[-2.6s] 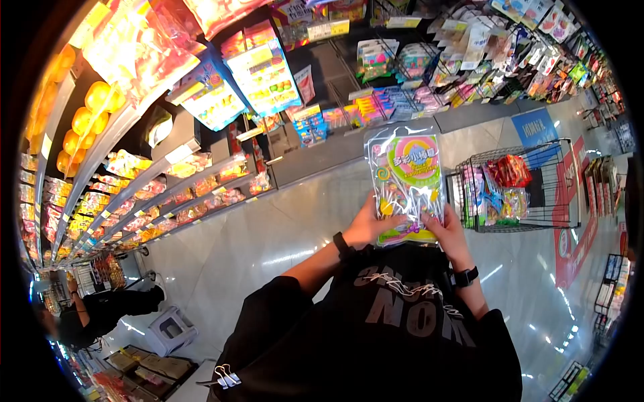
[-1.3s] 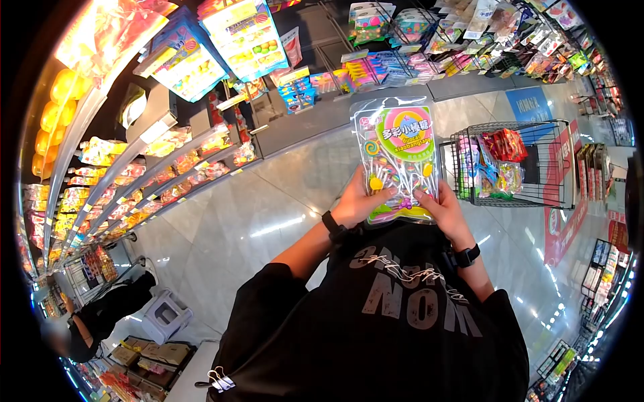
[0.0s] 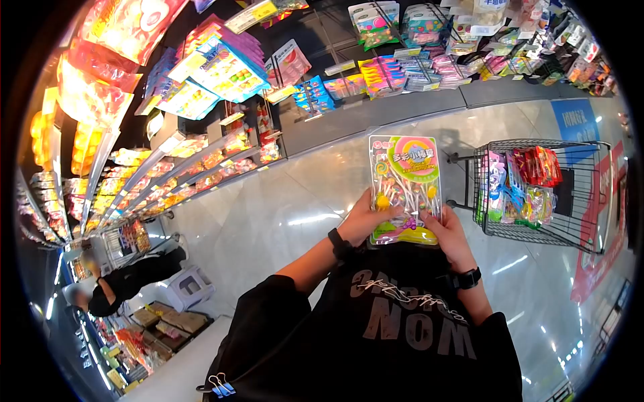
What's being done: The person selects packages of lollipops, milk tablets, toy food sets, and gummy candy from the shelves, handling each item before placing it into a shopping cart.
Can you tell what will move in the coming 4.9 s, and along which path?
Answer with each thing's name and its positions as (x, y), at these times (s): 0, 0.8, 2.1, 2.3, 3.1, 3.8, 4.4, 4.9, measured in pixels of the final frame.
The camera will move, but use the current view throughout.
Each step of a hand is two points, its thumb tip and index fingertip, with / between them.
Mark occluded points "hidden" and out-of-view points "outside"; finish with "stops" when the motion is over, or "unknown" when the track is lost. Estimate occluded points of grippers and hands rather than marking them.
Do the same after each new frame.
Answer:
colorful lollipop pack: (404, 189) (469, 172) (513, 134) (477, 131) hidden hidden hidden hidden
colorful lollipop pack: hidden hidden (423, 137) (418, 148) (383, 149) (418, 93) (440, 52) (415, 70)
left hand: (400, 209)/(397, 191) (474, 198)/(458, 177) (404, 151)/(407, 151) (397, 160)/(405, 158) (357, 163)/(365, 152) (382, 97)/(374, 85) (445, 58)/(435, 50) (409, 87)/(395, 55)
right hand: (423, 214)/(421, 208) (491, 198)/(484, 191) (518, 163)/(520, 151) (475, 177)/(477, 159) (408, 190)/(428, 156) (455, 127)/(461, 102) (473, 116)/(462, 95) (475, 87)/(474, 54)

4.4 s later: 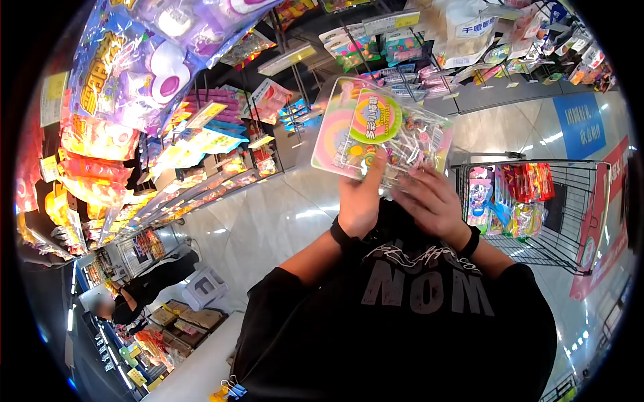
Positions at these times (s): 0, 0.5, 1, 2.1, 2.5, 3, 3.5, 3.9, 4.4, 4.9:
colorful lollipop pack: (382, 139) (339, 191) (328, 220) (344, 213) (377, 251) (462, 260) (526, 241) (508, 225) (475, 224) (481, 227)
left hand: (382, 154)/(377, 137) (327, 217)/(317, 183) (300, 234)/(295, 202) (325, 242)/(326, 209) (366, 267)/(373, 246) (462, 265)/(467, 250) (515, 263)/(517, 239) (502, 239)/(500, 223) (472, 239)/(467, 226) (478, 244)/(473, 229)
right hand: (412, 203)/(398, 191) (396, 206)/(411, 153) (380, 238)/(383, 190) (387, 237)/(389, 205) (402, 276)/(428, 255) (466, 289)/(469, 278) (524, 272)/(528, 258) (544, 235)/(539, 230) (527, 219)/(518, 223) (532, 226)/(529, 227)

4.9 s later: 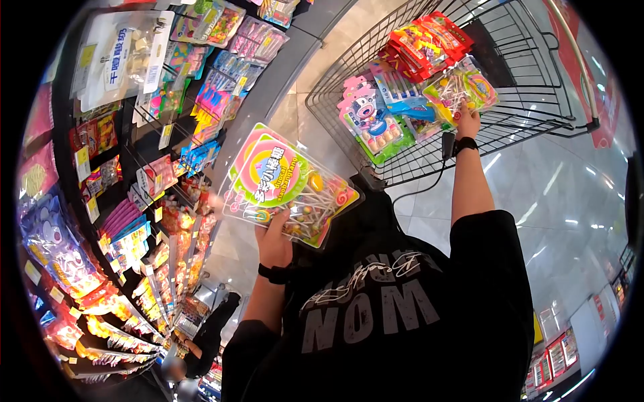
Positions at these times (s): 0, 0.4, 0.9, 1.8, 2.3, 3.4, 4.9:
colorful lollipop pack: (460, 92) (417, 91) (260, 193) (219, 226) (241, 244) (233, 209) (254, 197)
left hand: (285, 212)/(276, 196) (282, 206)/(277, 187) (197, 277)/(193, 263) (178, 284)/(176, 271) (190, 291)/(190, 279) (193, 277)/(198, 270) (261, 225)/(277, 213)
right hand: (463, 100)/(462, 103) (414, 160)/(424, 141) (220, 306)/(186, 297) (189, 318)/(165, 315) (199, 320)/(176, 322) (194, 318)/(173, 307) (457, 105)/(457, 106)

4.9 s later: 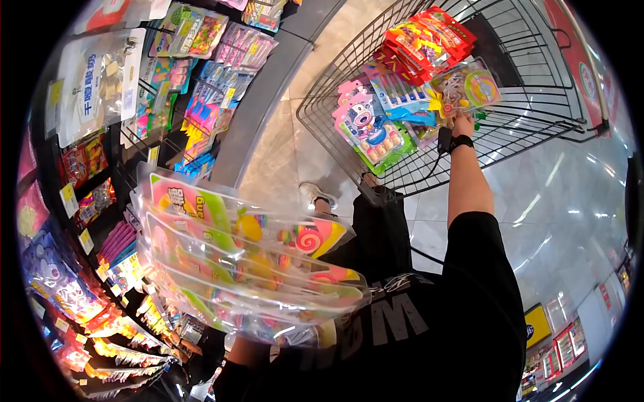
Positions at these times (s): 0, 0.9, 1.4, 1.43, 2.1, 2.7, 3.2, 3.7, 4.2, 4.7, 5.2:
colorful lollipop pack: (247, 223) hidden hidden hidden hidden hidden hidden (353, 139) (226, 257) (172, 277) (194, 308)
colorful lollipop pack: (463, 90) (197, 337) (167, 348) (166, 346) (174, 335) (350, 208) (371, 141) (410, 172) (234, 335) (173, 314) (149, 296)
left hand: (253, 260)/(270, 247) (236, 277)/(245, 254) (198, 295)/(202, 280) (198, 294)/(202, 278) (206, 283)/(209, 264) (344, 195)/(338, 182) (379, 157)/(365, 139) (381, 183)/(366, 156) (265, 300)/(259, 263) (183, 289)/(180, 281) (196, 312)/(185, 297)
right hand: (460, 107)/(460, 108) (254, 351)/(253, 363) (220, 348)/(217, 353) (218, 348)/(215, 352) (230, 330)/(206, 324) (365, 216)/(361, 195) (395, 147)/(394, 132) (441, 173)/(441, 152) (322, 289)/(326, 258) (209, 302)/(206, 284) (181, 272)/(180, 261)

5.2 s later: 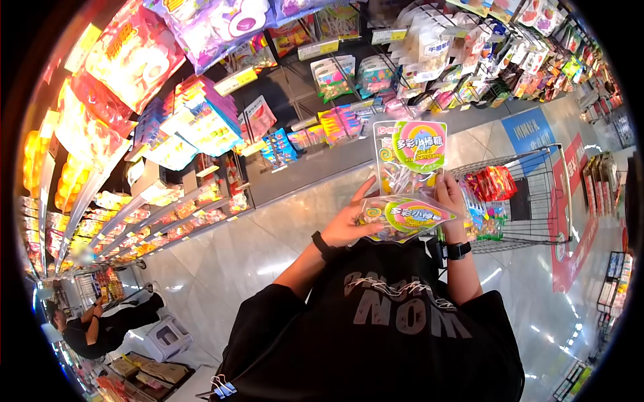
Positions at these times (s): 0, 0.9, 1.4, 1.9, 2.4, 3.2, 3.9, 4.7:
colorful lollipop pack: (402, 217) (420, 114) (416, 99) (408, 98) (387, 102) (376, 95) (384, 73) (383, 64)
colorful lollipop pack: (411, 161) (427, 40) (428, 24) (422, 19) (388, 19) (401, 7) stops
left hand: (379, 228)/(386, 204) (413, 130)/(410, 117) (408, 114)/(403, 103) (401, 115)/(395, 105) (384, 121)/(373, 112) (372, 111)/(369, 108) (380, 87)/(369, 80) (381, 80)/(369, 73)
right hand: (440, 178)/(431, 174) (415, 84)/(407, 82) (409, 73)/(402, 72) (404, 67)/(395, 67) (382, 41)/(376, 49) (393, 66)/(383, 78) (402, 74)/(396, 72) (401, 64)/(397, 64)

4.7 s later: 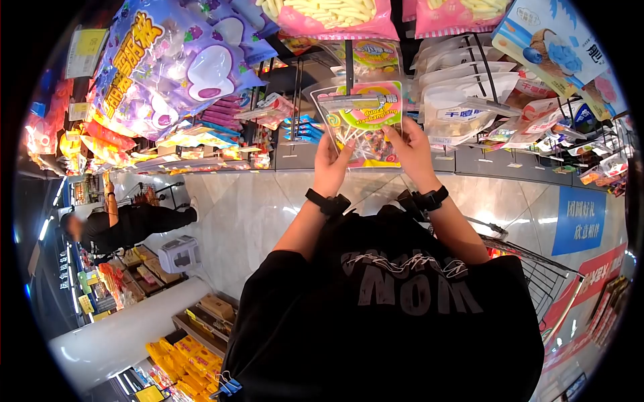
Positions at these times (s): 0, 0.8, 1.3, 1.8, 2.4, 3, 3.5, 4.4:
colorful lollipop pack: hidden hidden hidden hidden (432, 276) (443, 263) (449, 275) (284, 292)
colorful lollipop pack: (362, 123) (359, 74) (360, 70) (364, 74) stops
left hand: (352, 144)/(345, 127) (353, 103)/(357, 102) (353, 100)/(346, 92) (339, 180)/(345, 164) (365, 247)/(373, 240) (344, 272)/(346, 263) (364, 281)/(368, 272) (301, 282)/(311, 269)
right hand: (387, 128)/(386, 124) (376, 125)/(399, 100) (387, 165)/(398, 145) (399, 237)/(408, 227) (435, 310)/(439, 307) (433, 267)/(446, 269) (442, 274)/(444, 271) (317, 302)/(347, 294)

